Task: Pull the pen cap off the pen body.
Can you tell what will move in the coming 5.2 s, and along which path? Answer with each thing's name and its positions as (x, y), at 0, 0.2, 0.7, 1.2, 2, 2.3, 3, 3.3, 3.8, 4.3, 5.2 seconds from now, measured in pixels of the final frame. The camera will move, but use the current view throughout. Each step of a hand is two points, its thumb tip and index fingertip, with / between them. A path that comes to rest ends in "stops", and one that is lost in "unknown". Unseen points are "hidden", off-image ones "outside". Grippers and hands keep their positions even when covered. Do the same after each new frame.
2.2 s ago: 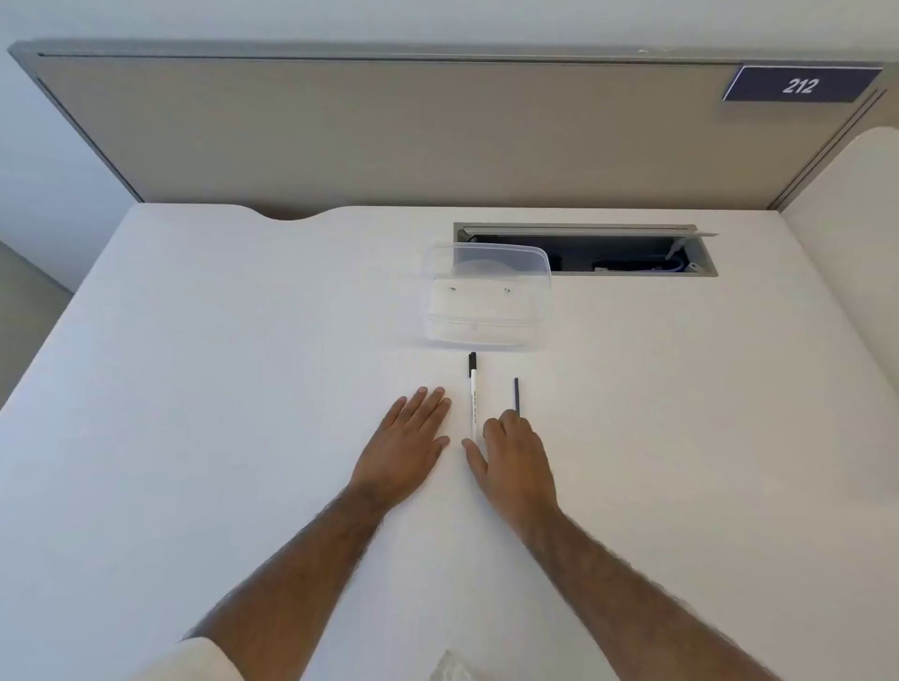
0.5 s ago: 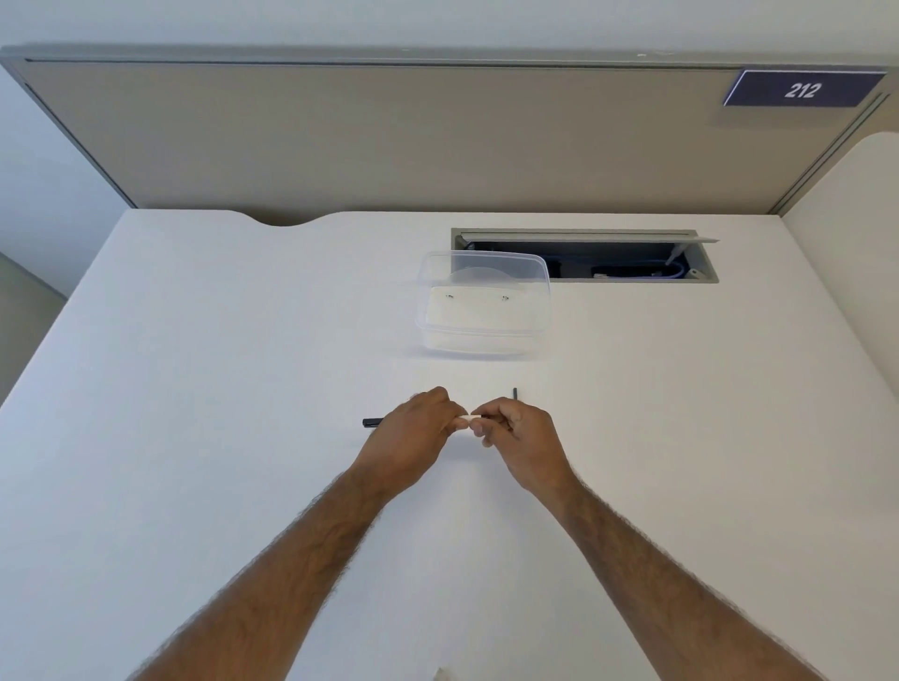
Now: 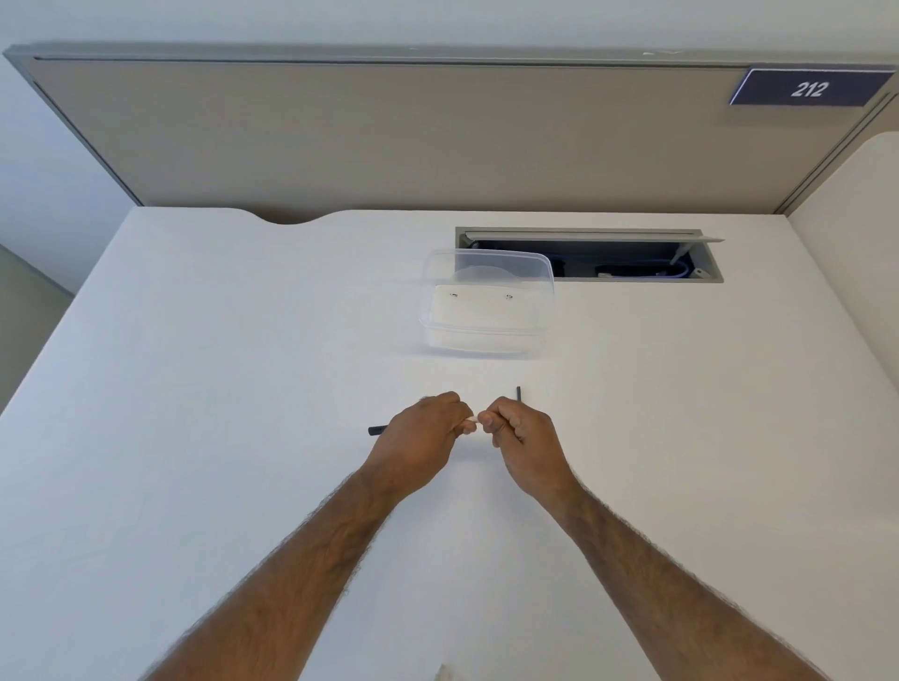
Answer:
white pen body with black tip: (426, 425) (426, 421) (425, 413) (424, 414) (423, 414) (426, 409) (426, 407) (421, 404) (421, 401) stops
left hand: (459, 419)/(466, 431) (465, 418)/(464, 427) (463, 412)/(463, 416) (464, 406)/(460, 415) (469, 407)/(470, 418) (471, 407)/(469, 415) (471, 404)/(469, 411) (471, 403)/(464, 407) (472, 398)/(464, 404) stops
right hand: (486, 414)/(489, 432) (489, 412)/(491, 436) (483, 399)/(482, 433) (481, 413)/(476, 406) (489, 406)/(485, 422) (495, 398)/(494, 428) (487, 392)/(494, 426) (483, 395)/(486, 406) (488, 394)/(490, 409) (485, 397)/(488, 402) (483, 391)/(487, 400)

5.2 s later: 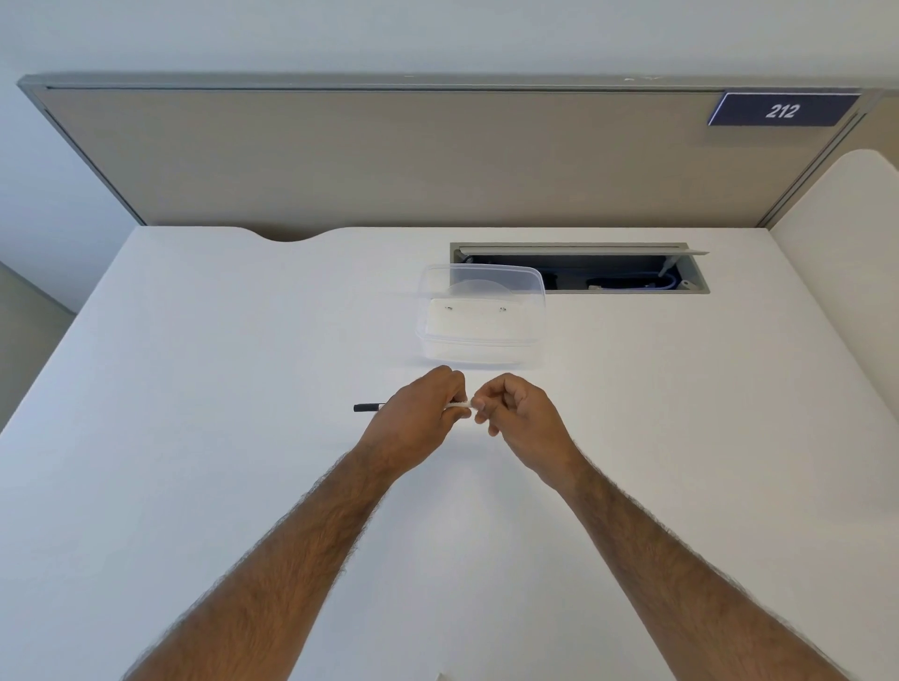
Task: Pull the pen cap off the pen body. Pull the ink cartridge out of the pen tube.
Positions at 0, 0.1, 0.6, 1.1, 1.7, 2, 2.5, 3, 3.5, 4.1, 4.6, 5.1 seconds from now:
white pen body with black tip: (414, 406) (415, 406) (414, 410) (422, 416) (421, 408) (431, 407) (431, 413) (431, 416) (428, 417) (426, 417) (419, 404) (398, 398)
short black pen end cap: hidden hidden (484, 409) (489, 400) (492, 394) (488, 390) (488, 414) stops
left hand: (466, 404)/(454, 410) (467, 404)/(454, 411) (459, 413)/(450, 417) (462, 410)/(455, 414) (449, 404)/(454, 406) (447, 402)/(448, 401) (448, 405)/(444, 406) (449, 410)/(443, 412) (446, 411)/(441, 413) (443, 409)/(440, 411) (443, 402)/(439, 396) (388, 396)/(396, 395)
right hand: (477, 400)/(481, 409) (474, 411)/(482, 408) (489, 405)/(475, 411) (492, 403)/(485, 400) (496, 399)/(496, 393) (495, 397)/(486, 392) (492, 415)/(493, 422) (488, 419)/(494, 424) (480, 422)/(492, 427) (476, 411)/(495, 423) (458, 403)/(455, 397) (449, 407)/(447, 403)

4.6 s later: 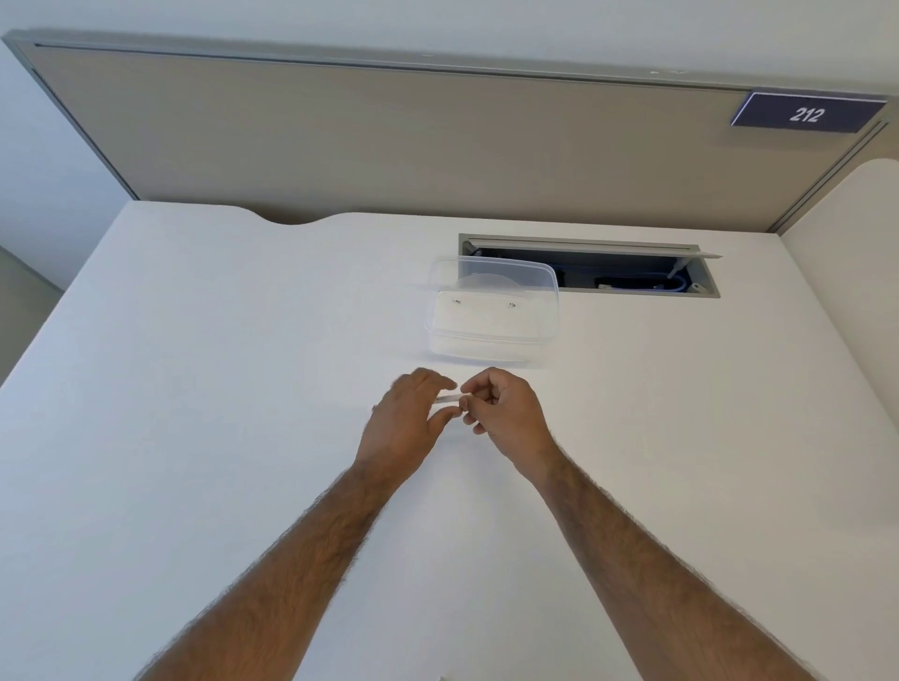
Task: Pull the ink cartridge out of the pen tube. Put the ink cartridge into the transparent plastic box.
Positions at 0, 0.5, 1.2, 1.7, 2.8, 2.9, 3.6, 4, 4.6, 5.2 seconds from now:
white pen body with black tip: (428, 402) (407, 394) (451, 385) (457, 394) (399, 378) (397, 378) (395, 402) (406, 413) (427, 418) (429, 425)
left hand: (454, 401)/(450, 394) (397, 391)/(404, 391) (451, 389)/(456, 385) (456, 397)/(461, 394) (401, 381)/(407, 378) (397, 379)/(402, 377) (397, 401)/(401, 408) (411, 422)/(412, 435) (424, 430)/(427, 432) (415, 422)/(417, 430)
right hand: (469, 402)/(466, 396) (459, 405)/(457, 401) (449, 399)/(454, 409) (454, 402)/(459, 416) (444, 413)/(449, 416) (443, 414)/(449, 420) (466, 412)/(469, 418) (415, 431)/(422, 434) (431, 439)/(432, 442) (457, 428)/(462, 427)

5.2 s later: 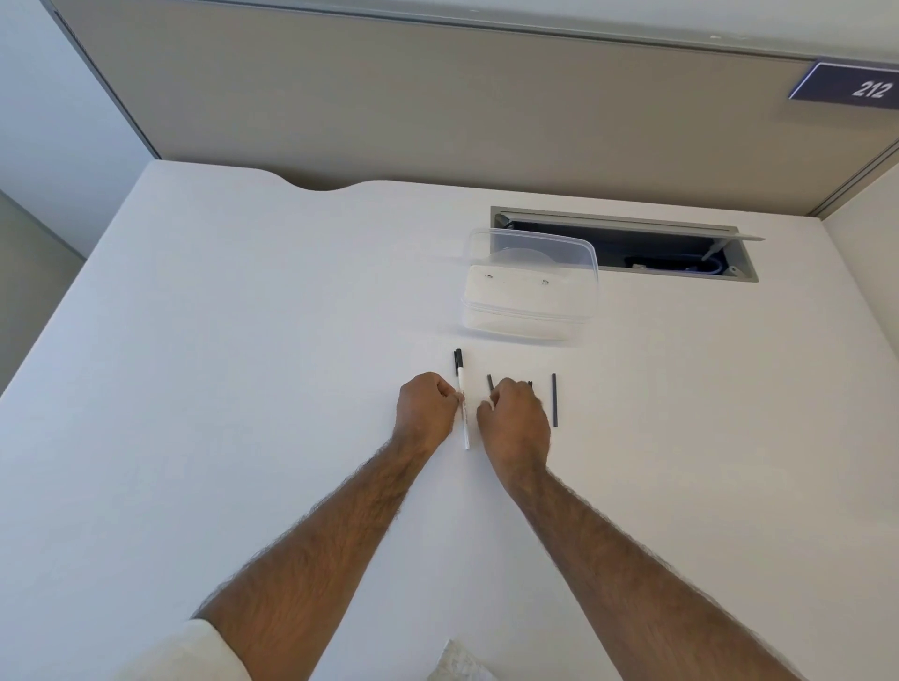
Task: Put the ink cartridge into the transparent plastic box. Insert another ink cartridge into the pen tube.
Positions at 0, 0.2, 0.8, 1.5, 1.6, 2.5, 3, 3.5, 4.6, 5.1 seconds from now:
dark gray ink cartridge: (492, 389) (493, 390) (488, 384) (520, 282) (517, 286) (526, 271) stops
left hand: (449, 395)/(451, 404) (428, 380)/(426, 366) (430, 395)/(421, 349) (432, 395)/(422, 349) (432, 395)/(421, 349) (432, 395)/(421, 351) (447, 408)/(449, 375) (463, 407)/(470, 407) (457, 407)/(467, 409) (454, 401)/(463, 401)
right hand: (491, 403)/(495, 403) (499, 392)/(505, 397) (501, 394)/(495, 397) (541, 276)/(534, 277) (538, 279)/(530, 281) (463, 409)/(478, 410) (473, 409)/(479, 412) (512, 395)/(517, 407) (565, 411)/(558, 407) (552, 405)/(537, 400)

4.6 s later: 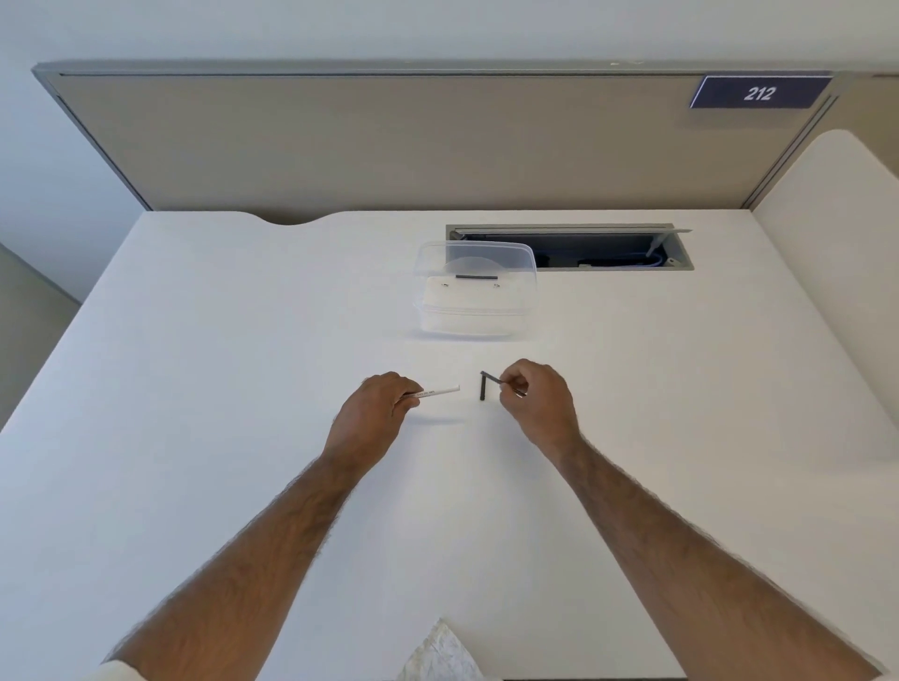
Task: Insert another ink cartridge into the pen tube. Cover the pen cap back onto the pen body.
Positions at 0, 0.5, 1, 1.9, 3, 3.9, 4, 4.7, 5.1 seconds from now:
white pen body with black tip: (413, 395) (410, 391) (410, 390) (417, 385) (423, 388) (418, 371) stops
short black pen end cap: (483, 386) (483, 386) (483, 386) (483, 386) (483, 383) (478, 344) stops
dark blue ink cartridge: (504, 383) (486, 381) (485, 381) (480, 362) hidden hidden hidden hidden hidden
left hand: (408, 395)/(418, 396) (405, 389)/(414, 390) (408, 388)/(416, 388) (420, 385)/(427, 384) (434, 390)/(429, 386) (424, 378)/(423, 372) (424, 377)/(425, 372) (427, 376)/(427, 371) (434, 368)/(435, 368)
right hand: (507, 392)/(500, 388) (492, 385)/(479, 382) (492, 383)/(477, 379) (471, 372)/(471, 363) (483, 388)/(493, 388) (485, 347)/(480, 343) (484, 346)/(479, 342) (481, 354)/(469, 346) (479, 357)/(474, 348)

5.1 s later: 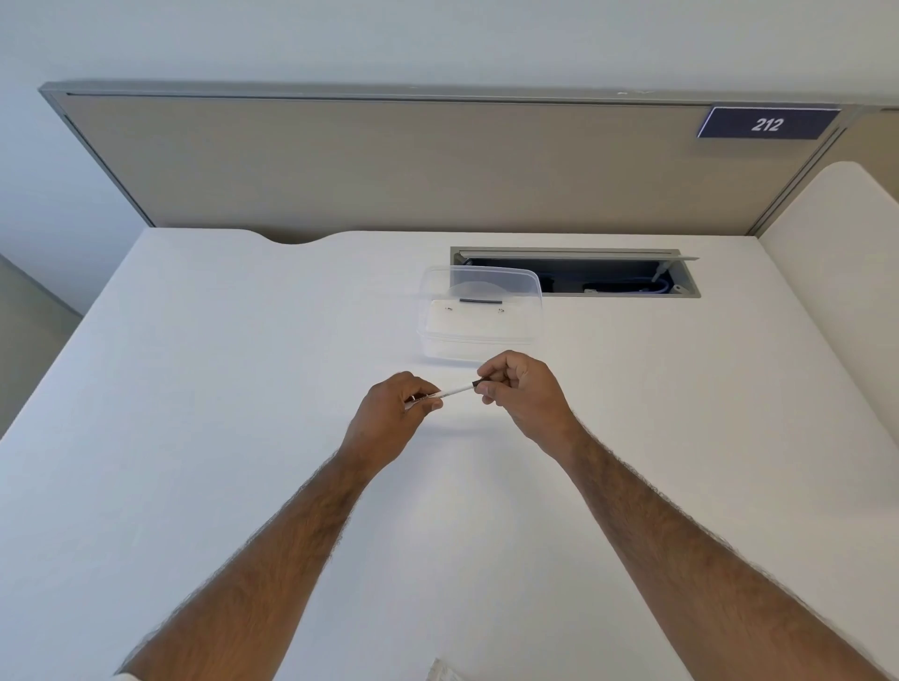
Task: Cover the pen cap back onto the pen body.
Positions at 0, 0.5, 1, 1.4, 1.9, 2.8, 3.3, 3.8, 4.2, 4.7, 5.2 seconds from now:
white pen body with black tip: (423, 400) (423, 395) (426, 392) (425, 393) (427, 391) (421, 383) (422, 383) (427, 388) (434, 384) (429, 378) (430, 375)
left hand: (437, 400)/(439, 401) (441, 392)/(444, 398) (447, 386)/(444, 398) (447, 387)/(439, 399) (451, 382)/(445, 397) (451, 375)/(458, 382) (458, 376)/(458, 383) (455, 376)/(452, 392) (458, 376)/(461, 386) (461, 369)/(464, 377) (462, 368)/(459, 382)
right hand: (485, 390)/(479, 380) (483, 391)/(473, 383) (484, 386)/(479, 380) (485, 383)/(479, 386) (486, 383)/(482, 392) (482, 370)/(479, 382) (480, 366)/(484, 387) (485, 367)/(486, 385) (485, 359)/(491, 381) (489, 353)/(498, 384) (492, 357)/(502, 390)

